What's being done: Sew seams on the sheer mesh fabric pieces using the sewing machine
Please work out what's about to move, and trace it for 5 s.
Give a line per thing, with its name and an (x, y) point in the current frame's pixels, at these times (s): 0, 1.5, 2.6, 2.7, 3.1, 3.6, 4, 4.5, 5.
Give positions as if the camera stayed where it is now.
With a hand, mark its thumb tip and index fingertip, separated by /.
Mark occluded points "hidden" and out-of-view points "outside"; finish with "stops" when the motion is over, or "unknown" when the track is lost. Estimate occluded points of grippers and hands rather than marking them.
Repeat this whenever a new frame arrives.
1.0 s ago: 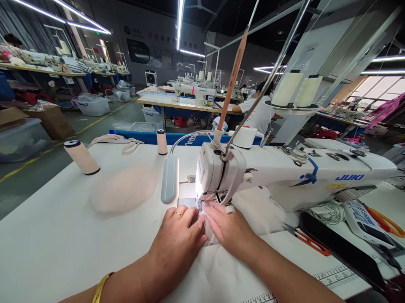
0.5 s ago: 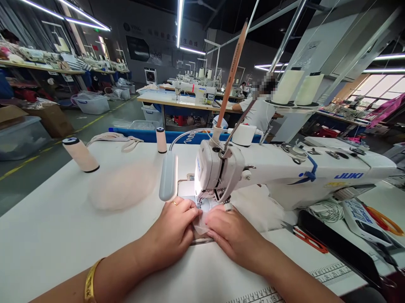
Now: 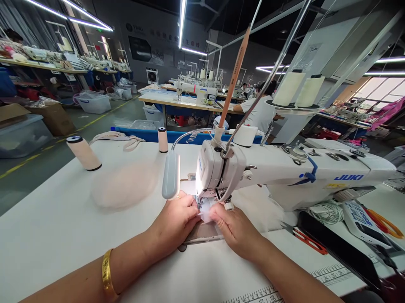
sheer pale pink mesh piece: (205, 212) (201, 215) (199, 222) (200, 224) (201, 223) (200, 214) (198, 207) (193, 196) (151, 259)
left hand: (197, 212)/(195, 225) (192, 211)/(197, 220) (195, 228)/(194, 234) (193, 226)/(192, 236) (196, 232)/(198, 241) (193, 230)/(196, 240) (191, 218)/(197, 224) (186, 211)/(188, 219) (127, 253)/(131, 262)
right hand: (213, 213)/(213, 227) (212, 221)/(210, 230) (212, 226)/(198, 223) (212, 225)/(205, 231) (216, 228)/(211, 237) (216, 225)/(203, 225) (214, 216)/(202, 212) (213, 214)/(200, 209) (159, 262)/(164, 252)

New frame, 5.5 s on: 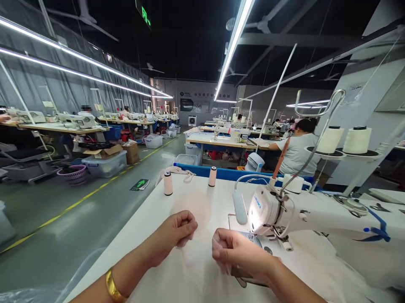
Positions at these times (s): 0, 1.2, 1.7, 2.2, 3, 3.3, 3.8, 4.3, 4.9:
sheer pale pink mesh piece: (201, 248) (211, 209) stops
sheer pale pink mesh piece: hidden hidden (325, 259) (280, 293) (273, 299) outside (269, 297) (268, 294) (269, 294)
right hand: (211, 251)/(216, 250) (221, 227)/(224, 222) (345, 302)/(338, 283) outside outside outside (263, 261)/(266, 262) (263, 261)/(264, 257) (267, 255)/(270, 265)

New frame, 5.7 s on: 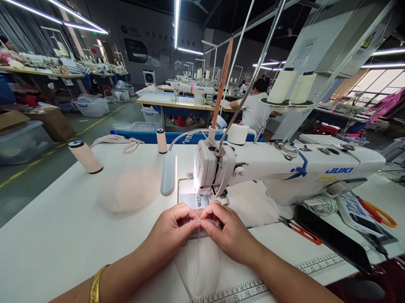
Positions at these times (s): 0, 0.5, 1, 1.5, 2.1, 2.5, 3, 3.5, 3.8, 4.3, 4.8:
sheer pale pink mesh piece: (199, 257) (200, 257) (200, 256) (204, 249) (205, 243) (205, 241) (201, 240) (202, 213) (203, 211) (203, 233) (201, 222)
left hand: (205, 218)/(199, 227) (204, 219)/(202, 228) (204, 220)/(194, 235) (198, 215)/(197, 229) (195, 218)/(200, 220) (195, 217)/(201, 216) (193, 263)/(201, 238) (195, 219)/(200, 217) (203, 213)/(202, 222) (198, 228)/(203, 240) (195, 215)/(200, 222)
right hand: (201, 222)/(204, 224) (202, 220)/(203, 221) (205, 220)/(208, 225) (207, 212)/(205, 214) (212, 212)/(204, 215) (213, 210)/(204, 209) (205, 259)/(202, 233) (210, 209)/(208, 220) (211, 206)/(210, 220) (207, 235)/(215, 241) (206, 227)/(210, 229)

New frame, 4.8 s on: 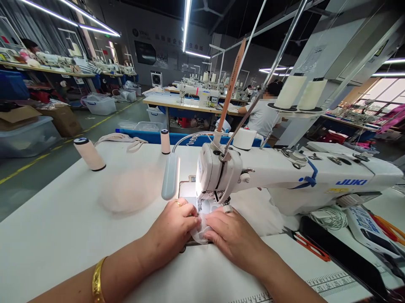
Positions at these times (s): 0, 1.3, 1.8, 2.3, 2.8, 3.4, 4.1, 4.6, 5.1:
sheer pale pink mesh piece: (201, 227) (201, 222) (201, 218) (201, 210) (198, 226) (202, 237) (202, 225) (201, 213) (199, 204)
left hand: (196, 220)/(200, 227) (190, 218)/(197, 227) (189, 219)/(197, 227) (191, 211)/(196, 218) (196, 232)/(185, 236) (196, 230)/(199, 239) (191, 238)/(202, 249) (189, 224)/(200, 232) unknown
right hand: (206, 233)/(211, 236) (206, 232)/(210, 236) (207, 226)/(209, 233) (208, 220)/(204, 218) (208, 229)/(197, 224) (215, 232)/(208, 240) (216, 232)/(207, 238) (215, 227)/(204, 231) (215, 217)/(202, 210)

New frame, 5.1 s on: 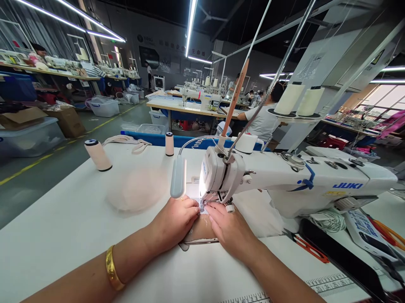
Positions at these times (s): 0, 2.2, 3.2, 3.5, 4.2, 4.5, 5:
sheer pale pink mesh piece: (201, 205) (135, 189) stops
sheer pale pink mesh piece: hidden (188, 270) (203, 253) (202, 254) (202, 255) (208, 257) (207, 262)

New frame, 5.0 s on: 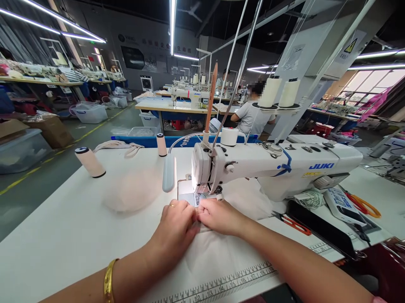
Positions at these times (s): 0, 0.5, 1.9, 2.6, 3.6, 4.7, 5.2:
sheer pale pink mesh piece: (204, 248) (201, 247) (200, 224) (202, 207) (200, 218) (199, 208) (195, 207)
left hand: (190, 221)/(192, 226) (196, 218)/(195, 229) (194, 217)/(199, 223) (194, 209)/(198, 216) (192, 217)/(196, 226) unknown
right hand: (202, 214)/(207, 218) (207, 217)/(204, 224) (206, 224)/(207, 229) (207, 205)/(209, 217) (202, 227)/(211, 229) (204, 215)/(204, 214) (200, 215)/(202, 212)

